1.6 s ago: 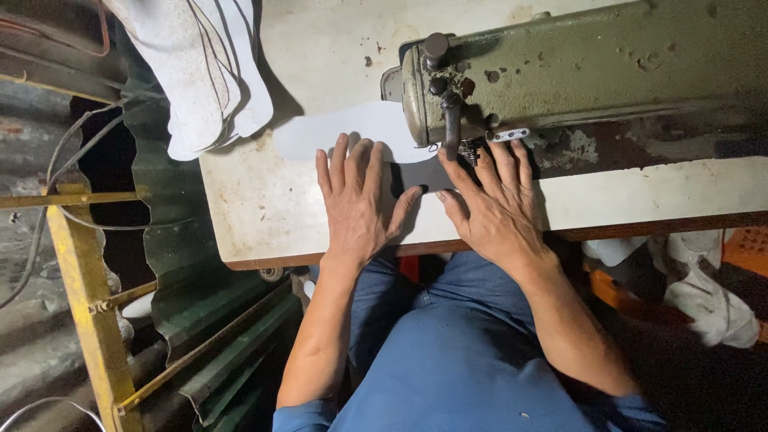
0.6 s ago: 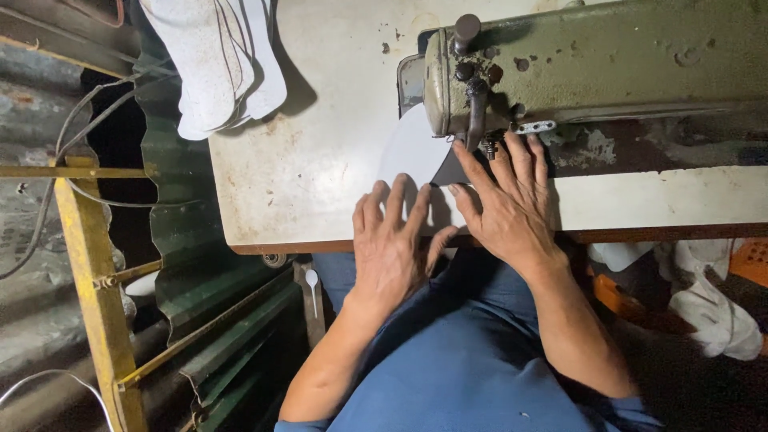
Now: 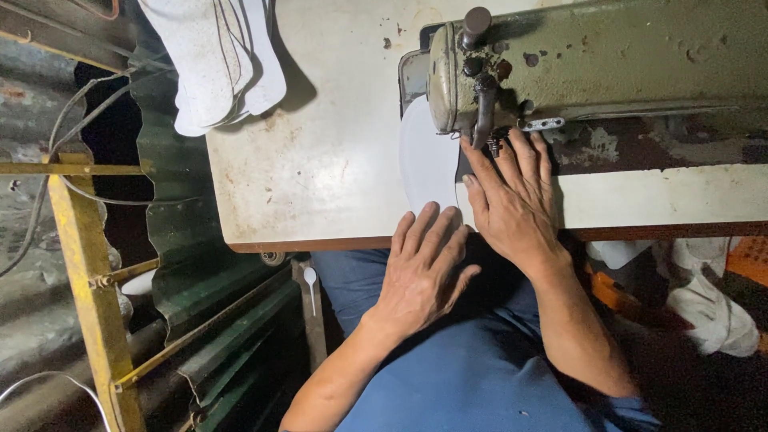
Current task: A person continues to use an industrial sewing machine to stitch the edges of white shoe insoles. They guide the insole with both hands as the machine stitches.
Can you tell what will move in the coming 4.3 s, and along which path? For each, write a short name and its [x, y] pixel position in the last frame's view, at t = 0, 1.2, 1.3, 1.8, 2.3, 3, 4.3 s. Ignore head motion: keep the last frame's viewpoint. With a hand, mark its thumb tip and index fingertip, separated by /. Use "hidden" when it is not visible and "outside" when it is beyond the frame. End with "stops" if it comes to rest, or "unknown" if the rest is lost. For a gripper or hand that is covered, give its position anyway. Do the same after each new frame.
white shoe insole: [431, 172] [432, 155] [432, 153] [432, 142] [430, 131] [425, 117] [422, 85]
left hand: [481, 267]/[467, 228] [458, 245]/[442, 211] [457, 243]/[443, 210] [449, 233]/[440, 204] [448, 223]/[439, 194] [440, 208]/[432, 178] [430, 181]/[425, 98]

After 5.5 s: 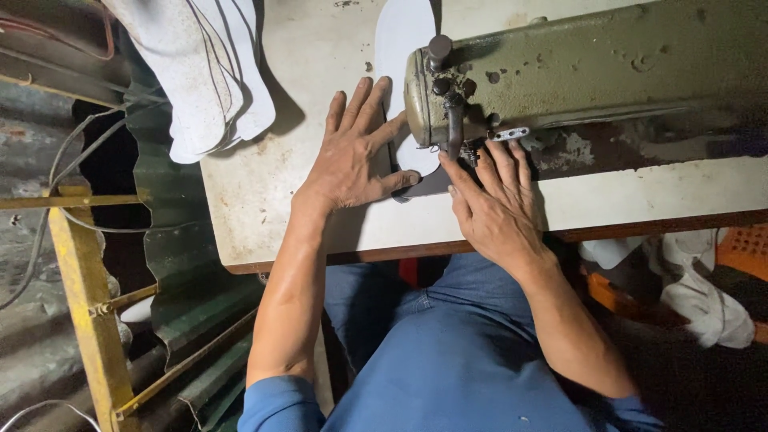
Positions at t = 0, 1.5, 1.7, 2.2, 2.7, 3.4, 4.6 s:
white shoe insole: [401, 82] [368, 125] [370, 131] [375, 154] [401, 186] [433, 193] [434, 181]
left hand: [417, 177]/[411, 108] [428, 205]/[398, 152] [432, 212]/[402, 157] [442, 226]/[400, 172] [474, 257]/[437, 201] [461, 273]/[443, 231] [445, 265]/[425, 227]
right hand: [456, 189]/[443, 151] [462, 186]/[459, 153] [461, 185]/[460, 153] [467, 187]/[464, 153] [468, 185]/[465, 153] [470, 182]/[469, 154] [471, 180]/[458, 150]

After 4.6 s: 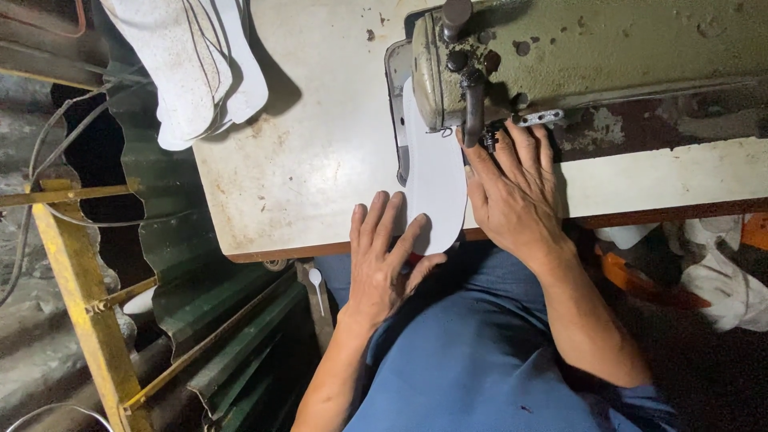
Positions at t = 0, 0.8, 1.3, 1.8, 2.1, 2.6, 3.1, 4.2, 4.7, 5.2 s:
white shoe insole: [434, 168] [433, 162] [433, 154] [430, 149] [429, 145] [427, 140] [422, 135] [412, 106] [411, 89] [413, 78]
left hand: [447, 257]/[425, 217] [441, 253]/[425, 218] [437, 244]/[424, 215] [433, 237]/[419, 209] [433, 235]/[419, 209] [428, 229]/[420, 206] [425, 221]/[418, 199] [416, 199]/[410, 180] [419, 189]/[408, 168] [427, 186]/[419, 141]
right hand: [474, 166]/[460, 134] [474, 166]/[459, 135] [474, 169]/[461, 137] [475, 167]/[462, 135] [473, 167]/[463, 139] [472, 168]/[463, 140] [473, 169]/[465, 140] [456, 175]/[467, 140] stops

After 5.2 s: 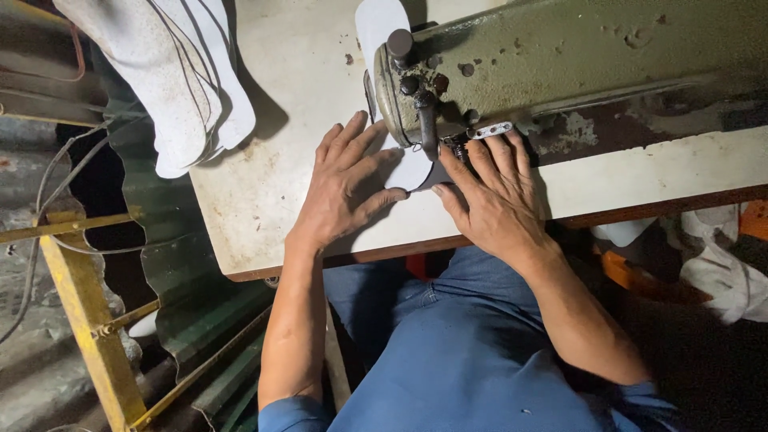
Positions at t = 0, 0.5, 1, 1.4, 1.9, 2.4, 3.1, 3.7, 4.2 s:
white shoe insole: [390, 96] [383, 91] [382, 84] [374, 80] [364, 78] [358, 82] [352, 114] [361, 160] [385, 184]
left hand: [411, 196]/[401, 154] [417, 192]/[397, 130] [417, 181]/[394, 122] [420, 175]/[396, 116] [421, 170]/[392, 117] [424, 162]/[393, 126] [413, 169]/[388, 136] [414, 196]/[397, 165] [439, 227]/[426, 193]

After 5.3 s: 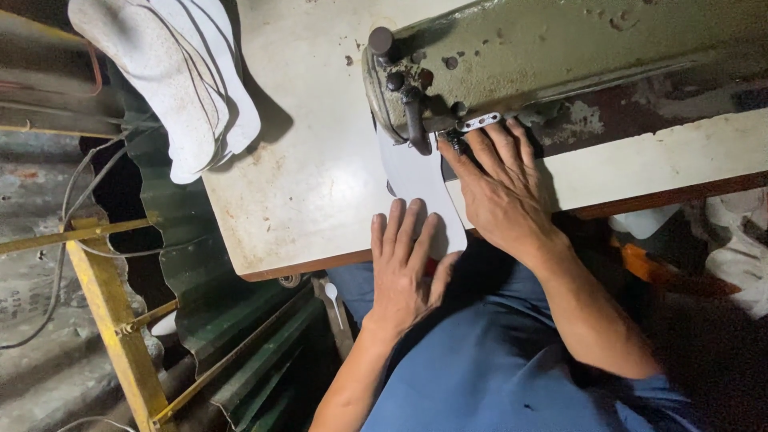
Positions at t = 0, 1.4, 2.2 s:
white shoe insole: [416, 178] [417, 162] [416, 156]
left hand: [456, 253]/[437, 216] [460, 234]/[425, 193] [449, 221]/[420, 183]

